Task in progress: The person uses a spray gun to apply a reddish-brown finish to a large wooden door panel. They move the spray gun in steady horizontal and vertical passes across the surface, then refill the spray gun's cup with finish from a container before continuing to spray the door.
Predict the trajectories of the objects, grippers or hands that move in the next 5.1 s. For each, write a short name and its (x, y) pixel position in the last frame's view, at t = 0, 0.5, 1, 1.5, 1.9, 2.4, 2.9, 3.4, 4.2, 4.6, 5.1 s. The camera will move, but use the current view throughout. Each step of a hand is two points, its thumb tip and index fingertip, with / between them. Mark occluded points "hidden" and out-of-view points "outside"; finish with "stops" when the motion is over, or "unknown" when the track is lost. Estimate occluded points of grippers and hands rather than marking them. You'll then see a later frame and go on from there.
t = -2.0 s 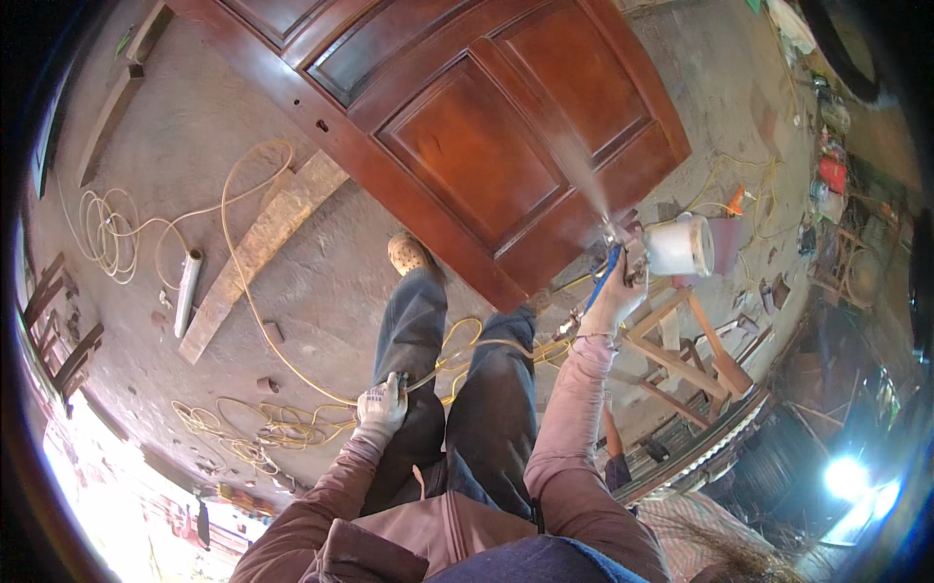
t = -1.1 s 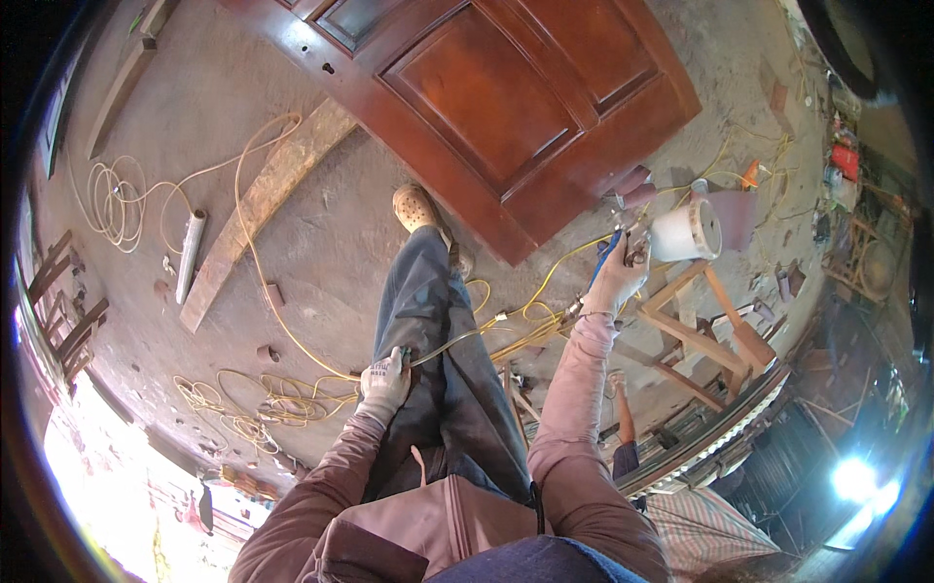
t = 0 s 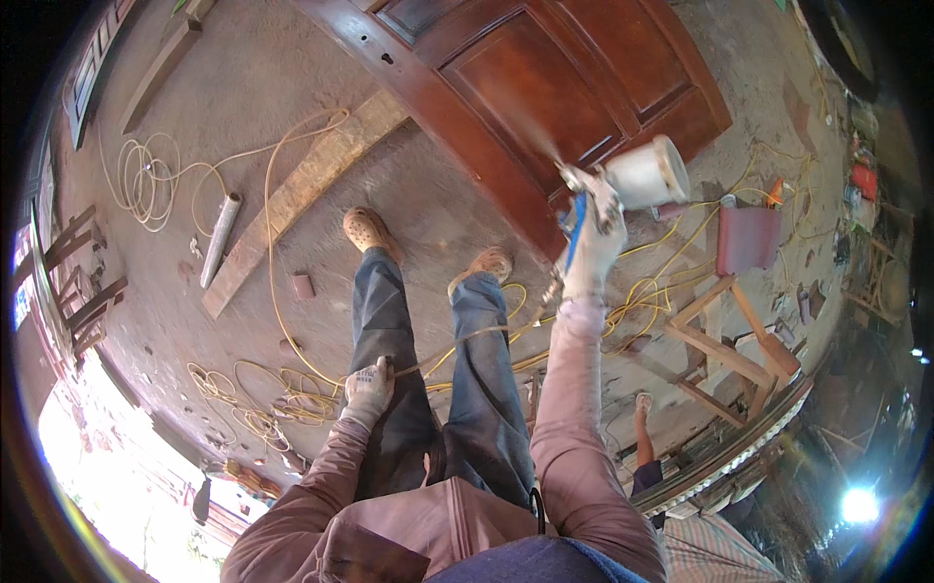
spray gun with white cup: (613, 187) (598, 144) (562, 186) (564, 242) (600, 222) (470, 184) (550, 350) (474, 217) outside outside outside
pale yellow air hose: (333, 382) (281, 344) (235, 326) (239, 325) (246, 328) (238, 325) (243, 318) (214, 327) (261, 290) (287, 256) (361, 234)
left hand: (391, 369)/(382, 364) (339, 340)/(333, 328) (286, 322)/(282, 311) (290, 326)/(287, 315) (299, 331)/(297, 317) (288, 332)/(287, 315) (292, 330)/(291, 316) (264, 323)/(259, 312) (318, 283)/(313, 265) (358, 234)/(352, 224) (445, 217)/(432, 208)
right hand: (589, 194)/(593, 182) (573, 143)/(585, 132) (529, 186)/(542, 179) (530, 237)/(550, 234) (570, 208)/(587, 207) (435, 200)/(453, 186) (521, 344)/(533, 343) (442, 223)/(460, 214) outside outside outside

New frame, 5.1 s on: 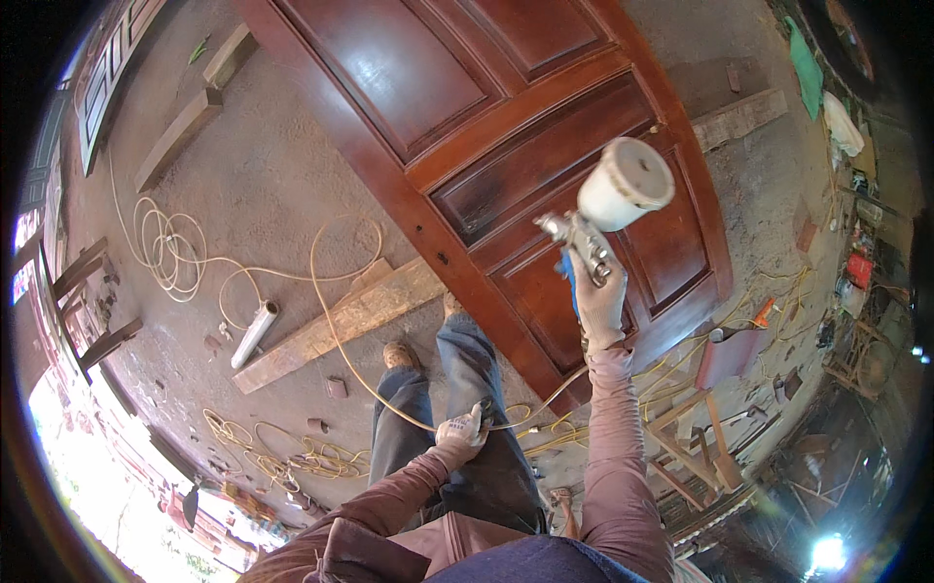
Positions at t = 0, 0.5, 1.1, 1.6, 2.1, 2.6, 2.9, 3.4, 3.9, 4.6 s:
spray gun with white cup: (595, 219) (716, 141) (735, 206) (751, 207) (634, 242) (544, 143) (509, 62) (595, 0) (645, 60) outside
pale yellow air hose: (423, 426) (438, 407) (417, 414) (397, 408) (219, 446) (272, 360) (227, 308) (233, 247) (257, 213) (224, 119)
left hand: (489, 423)/(476, 405) (497, 410)/(490, 386) (480, 414)/(474, 397) (462, 409)/(454, 401) (201, 452)/(197, 455) (258, 346)/(256, 352) (221, 300)/(216, 300) (226, 239)/(226, 241) (247, 203)/(244, 200) (222, 108)/(219, 110)
right hand: (571, 254)/(575, 233) (695, 148)/(706, 144) (712, 191)/(719, 189) (731, 192)/(739, 191) (594, 259)/(618, 230) (496, 169)/(528, 132) (467, 74)/(494, 59) outside (617, 50)/(624, 49) outside

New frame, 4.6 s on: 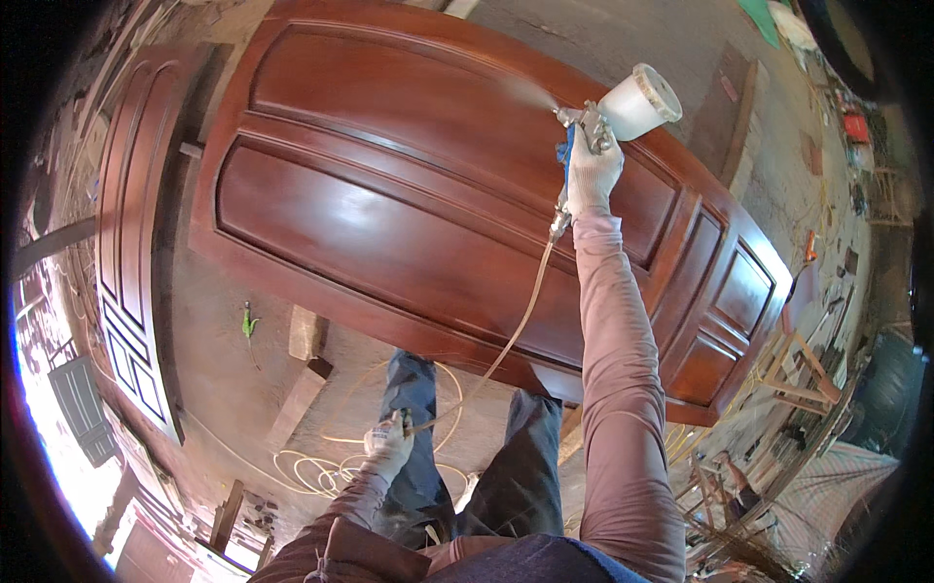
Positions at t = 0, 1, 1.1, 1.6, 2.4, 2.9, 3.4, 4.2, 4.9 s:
spray gun with white cup: (607, 120) (461, 24) (497, 26) outside (700, 143) (718, 173) (353, 105) (615, 264) (627, 333)
pale yellow air hose: (420, 427) (403, 384) (407, 386) (377, 366) (428, 412) (416, 424) (397, 415) (378, 420) (377, 424)
left hand: (410, 420)/(401, 419) (395, 398)/(388, 393) (396, 398)/(390, 393) (374, 385)/(369, 378) (413, 412)/(407, 402) (401, 413)/(395, 404) (380, 410)/(377, 396) (364, 408)/(361, 399) (368, 417)/(366, 405)
right hand: (578, 124)/(582, 111) (427, 29)/(432, 25) (462, 34)/(473, 27) outside (681, 127)/(677, 133) (694, 169)/(698, 163) (340, 124)/(341, 111) (590, 269)/(594, 259) (606, 329)/(615, 326)

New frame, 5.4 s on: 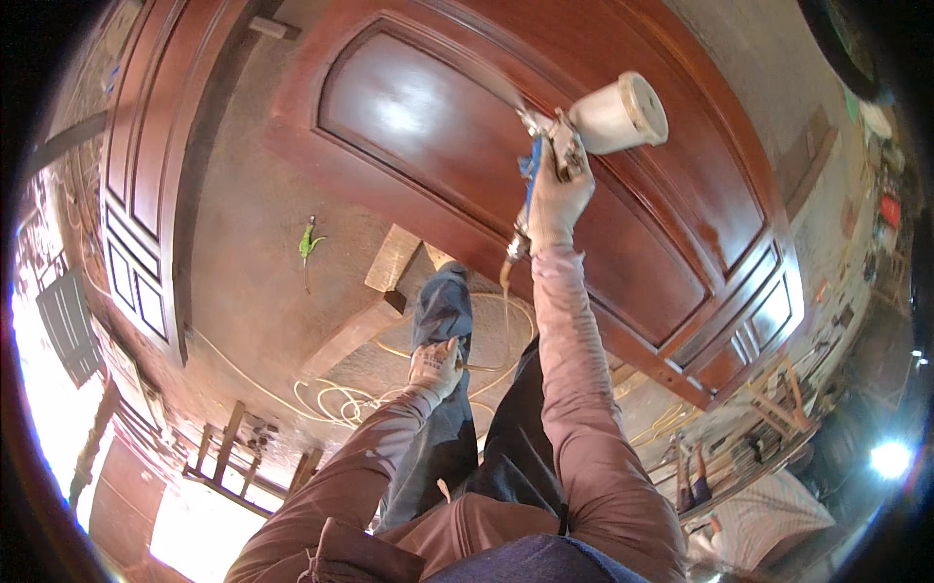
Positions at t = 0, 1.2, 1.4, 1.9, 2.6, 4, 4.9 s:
spray gun with white cup: (575, 131) (346, 86) (366, 0) (320, 60) outside (364, 132) (521, 334)
pale yellow air hose: (470, 367) (488, 352) (489, 345) (488, 342) (484, 338) (505, 359) (432, 442)
left hand: (459, 362)/(454, 350) (471, 350)/(468, 337) (470, 346)/(469, 333) (469, 341)/(468, 327) (465, 341)/(463, 328) (486, 360)/(481, 351) (416, 430)/(415, 423)
right hand: (543, 143)/(553, 125) (349, 113)/(342, 90) (360, 35)/(360, 12) (320, 95)/(321, 73) outside (373, 172)/(366, 148) (489, 335)/(507, 315)

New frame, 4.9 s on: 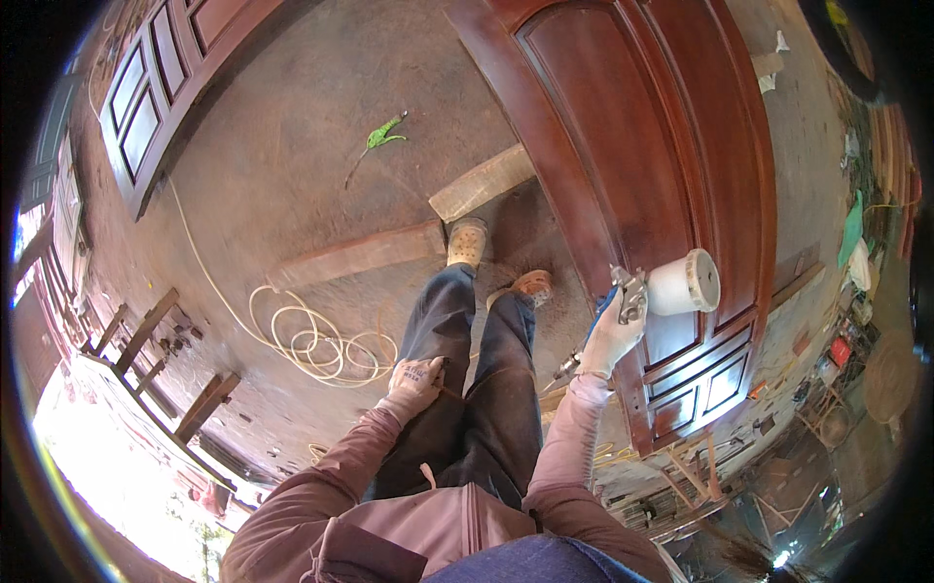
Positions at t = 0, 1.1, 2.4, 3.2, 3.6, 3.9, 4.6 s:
spray gun with white cup: (647, 291) (597, 413) (608, 430) (582, 466) (573, 460) (579, 475) (588, 473)
pale yellow air hose: (452, 394) (429, 434) (409, 408) (406, 408) (415, 420) (459, 433) (480, 471)
left hand: (439, 376)/(437, 368) (431, 413)/(433, 404) (411, 396)/(412, 384) (409, 400)/(408, 389) (421, 416)/(422, 403) (468, 431)/(467, 419) (480, 469)/(486, 465)
right hand: (620, 283)/(633, 273) (582, 407)/(589, 402) (599, 422)/(602, 421) (577, 460)/(582, 459) (564, 460)/(572, 457) (578, 472)/(581, 471) (587, 470)/(588, 468)

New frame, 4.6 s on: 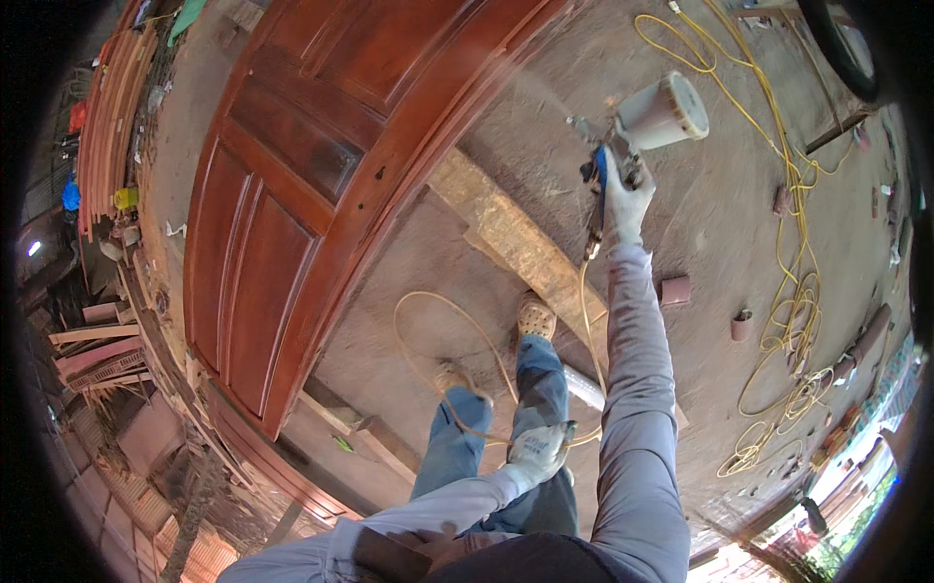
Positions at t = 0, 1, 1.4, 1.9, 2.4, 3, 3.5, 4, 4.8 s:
spray gun with white cup: (623, 134) (459, 284) (344, 402) (345, 415) (301, 444) (290, 450) (289, 454) (284, 459) (353, 398)
pale yellow air hose: (578, 440) (524, 492) (459, 528) (485, 500) (462, 516) (463, 507) (464, 508) (466, 503) (437, 508)
left hand: (565, 445)/(564, 432) (528, 486)/(523, 476) (459, 515)/(454, 510) (475, 497)/(477, 499) (458, 500)/(460, 499) (452, 498)/(456, 495) (449, 500)/(453, 496) (449, 497)/(454, 496) (445, 485)/(441, 479)
right hand: (601, 154)/(606, 142) (442, 306)/(446, 284) (349, 417)/(349, 407) (344, 423)/(344, 408) (306, 453)/(300, 446) (296, 459)/(290, 453) (294, 462)/(288, 457) (289, 467)/(283, 460) (355, 402)/(352, 384)

